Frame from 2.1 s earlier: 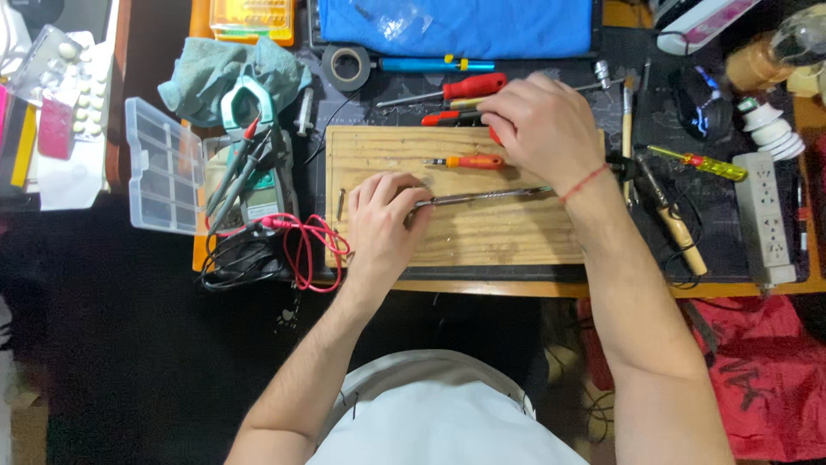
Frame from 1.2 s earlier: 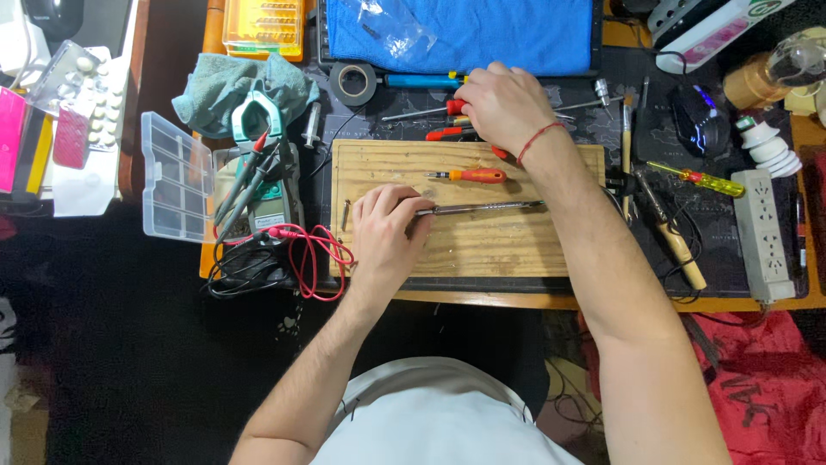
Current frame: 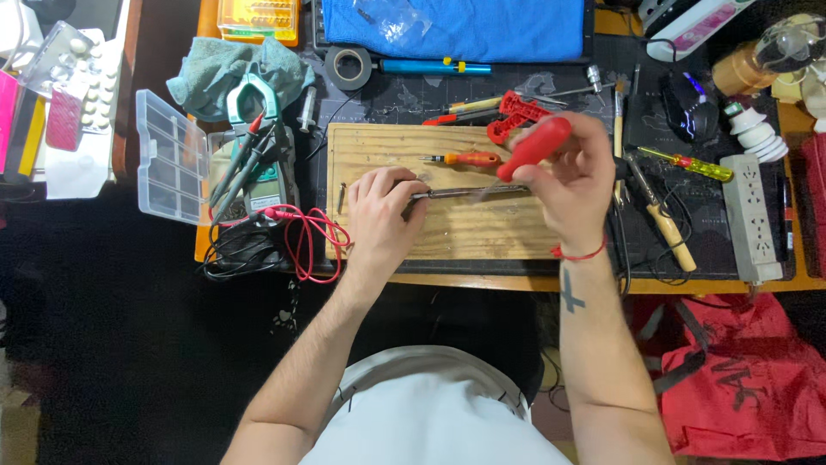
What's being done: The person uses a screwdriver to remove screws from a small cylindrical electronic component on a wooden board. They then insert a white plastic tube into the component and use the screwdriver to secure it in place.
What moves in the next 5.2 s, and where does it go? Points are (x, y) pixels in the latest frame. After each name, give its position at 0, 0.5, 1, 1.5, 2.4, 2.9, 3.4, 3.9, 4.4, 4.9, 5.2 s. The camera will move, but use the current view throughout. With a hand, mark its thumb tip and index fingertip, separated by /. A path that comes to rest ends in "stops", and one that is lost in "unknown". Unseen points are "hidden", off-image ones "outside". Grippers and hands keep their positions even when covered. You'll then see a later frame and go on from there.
large red-handled screwdriver: (527, 155) (478, 161) (477, 159) (477, 154) (459, 164) (460, 163) (453, 169) (455, 165) (448, 170) stops
metal soldering iron barrel with cord: (465, 191) (459, 190) (461, 192) (460, 192) (451, 191) (451, 191) (454, 191) (457, 192) (451, 193) (454, 191) (441, 194)
right hand: (512, 170)/(551, 119) (474, 177)/(515, 124) (475, 173)/(514, 120) (476, 168)/(517, 116) (446, 174)/(475, 138) (450, 169)/(469, 148) (455, 182)/(454, 151) (457, 166)/(457, 144) (441, 176)/(448, 157) (462, 172)/(459, 149) (440, 183)/(448, 149)

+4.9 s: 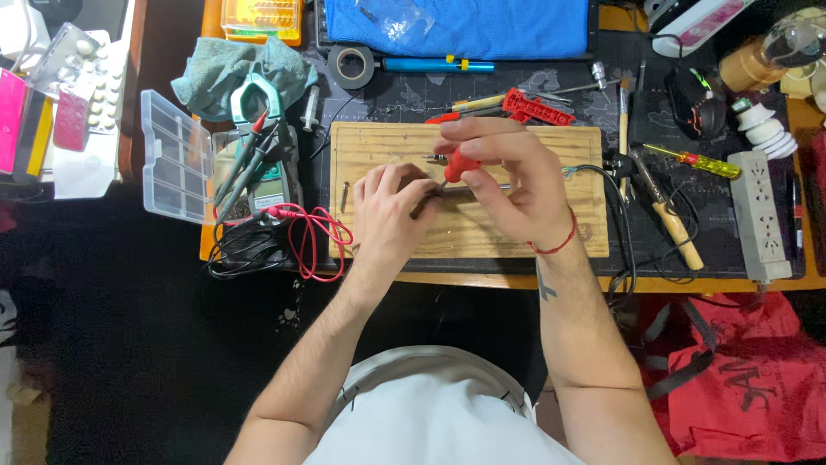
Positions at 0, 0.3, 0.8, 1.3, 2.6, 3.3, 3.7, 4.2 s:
large red-handled screwdriver: (458, 165) (457, 169) (451, 180) (458, 176) (452, 181) (465, 175) (507, 144) (486, 166)
metal soldering iron barrel with cord: (458, 189) (445, 192) (441, 192) (448, 193) (438, 194) (447, 191) (461, 189) (459, 192)
left hand: (436, 202)/(432, 189) (437, 202)/(432, 195) (438, 200)/(434, 194) (438, 198)/(433, 193) (441, 201)/(431, 194) (440, 200)/(432, 195) (439, 203)/(427, 185) (417, 204)/(414, 200)
right hand: (465, 168)/(462, 145) (443, 180)/(452, 145) (434, 189)/(440, 163) (449, 180)/(458, 157) (450, 186)/(440, 154) (460, 184)/(451, 149) (530, 142)/(568, 118) (512, 158)/(542, 148)

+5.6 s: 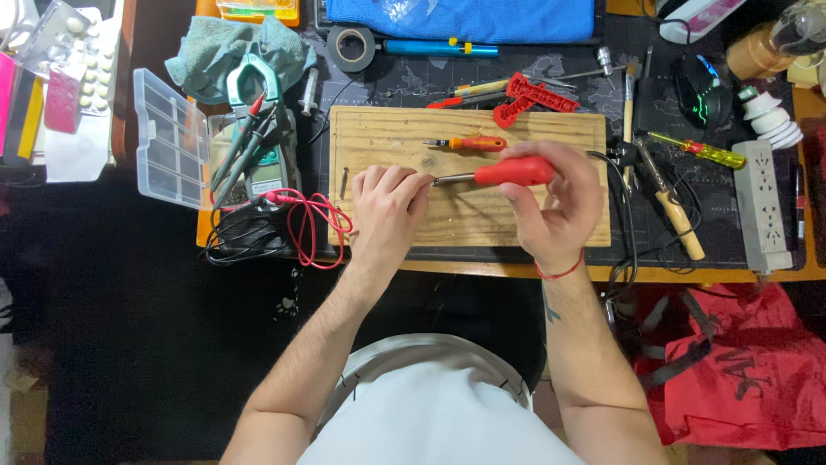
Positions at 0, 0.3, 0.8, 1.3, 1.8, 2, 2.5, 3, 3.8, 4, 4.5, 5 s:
large red-handled screwdriver: (493, 174) (467, 162) (461, 158) (469, 147) (512, 117) (481, 133) (451, 154) (462, 157) stops
right hand: (504, 184)/(540, 144) (454, 171)/(465, 131) (444, 167)/(449, 126) (477, 151)/(477, 96) (529, 112)/(562, 81) (501, 125)/(530, 117) (471, 164)/(470, 159) (472, 180)/(472, 175) stops

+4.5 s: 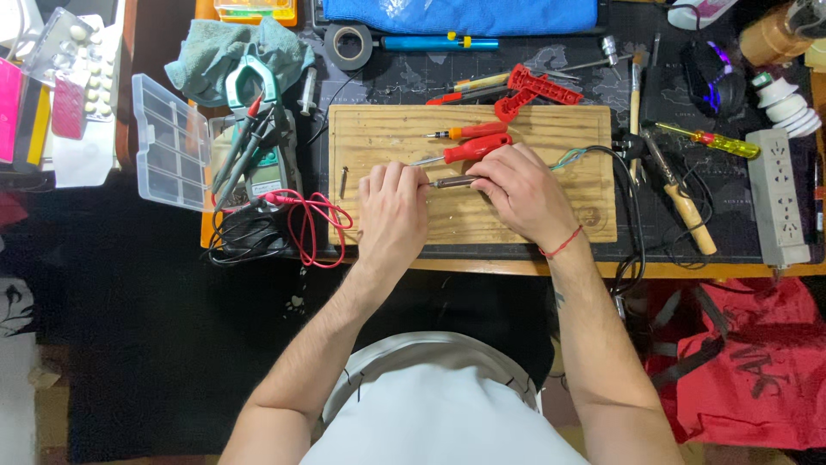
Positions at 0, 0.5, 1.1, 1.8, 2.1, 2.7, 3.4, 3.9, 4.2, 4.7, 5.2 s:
large red-handled screwdriver: (460, 152) (460, 152) (460, 152) (460, 152) (459, 154) (521, 140) (483, 152) (470, 157) (451, 163) (440, 162) (456, 152)
right hand: (470, 180)/(469, 172) (471, 178)/(470, 172) (471, 180)/(470, 174) (479, 159)/(479, 135) (482, 159)/(482, 137) (537, 140)/(550, 100) (487, 158)/(522, 106) (459, 168)/(489, 121) (447, 178)/(444, 140) (435, 176)/(431, 141) (447, 166)/(472, 123)

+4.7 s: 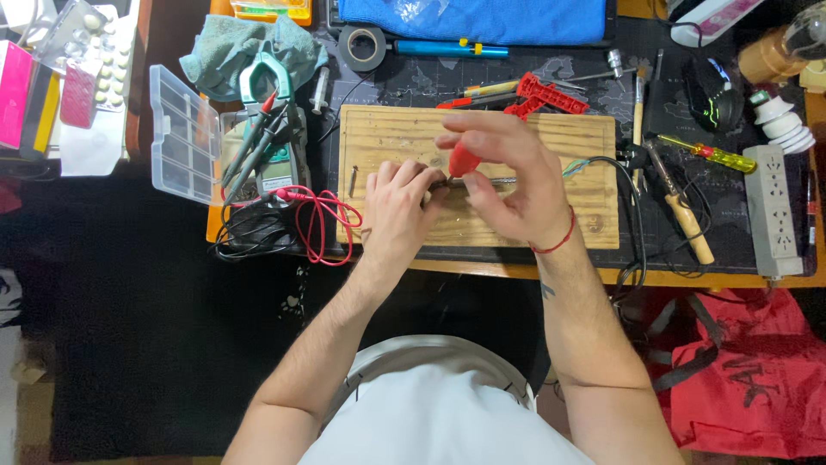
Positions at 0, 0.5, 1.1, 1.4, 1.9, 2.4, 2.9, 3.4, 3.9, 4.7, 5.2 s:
right hand: (457, 174)/(455, 139) (465, 165)/(495, 123) (460, 166)/(465, 133) (470, 171)/(465, 140) (455, 168)/(473, 134) (467, 160)/(483, 126) (464, 161)/(481, 128) (463, 162)/(492, 128) (464, 167)/(482, 128) (454, 161)/(459, 128) (456, 156)/(464, 116)

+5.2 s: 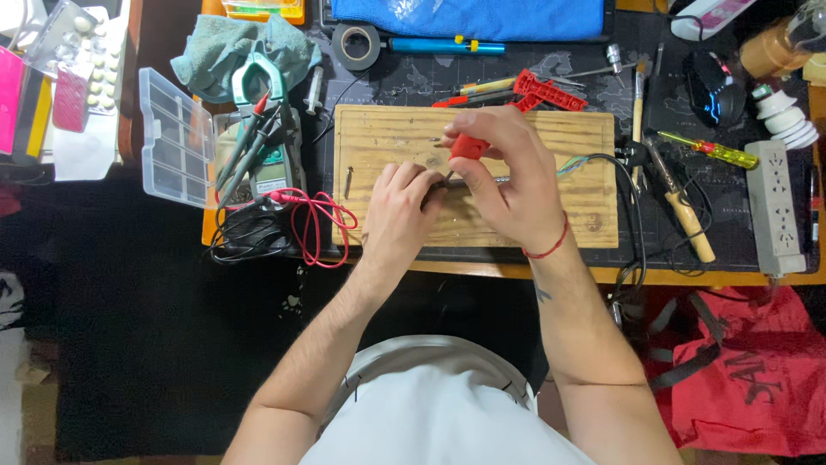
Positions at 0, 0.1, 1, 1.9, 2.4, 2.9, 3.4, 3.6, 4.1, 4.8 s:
large red-handled screwdriver: (465, 151) (465, 153) (456, 105) (436, 109) (450, 98) stops
metal soldering iron barrel with cord: (458, 182) (459, 181) (476, 181) (473, 179) (477, 176) (477, 178) (471, 180) (472, 181) (486, 190) (462, 182)
left hand: (441, 191)/(438, 180) (441, 191)/(438, 179) (436, 190)/(443, 185) (437, 190)/(442, 185) (436, 188)/(441, 182) (440, 191)/(444, 178) (440, 193)/(444, 180) (436, 192)/(443, 180) (452, 197)/(458, 188) (424, 186)/(439, 170)
right hand: (449, 158)/(456, 117) (455, 157)/(455, 122) (480, 115)/(509, 101) (452, 119)/(452, 95) (470, 103)/(467, 85) (470, 105)/(467, 84) (495, 184)/(497, 170) (499, 182)/(500, 175) (512, 193)/(509, 187) (570, 178)/(559, 167)

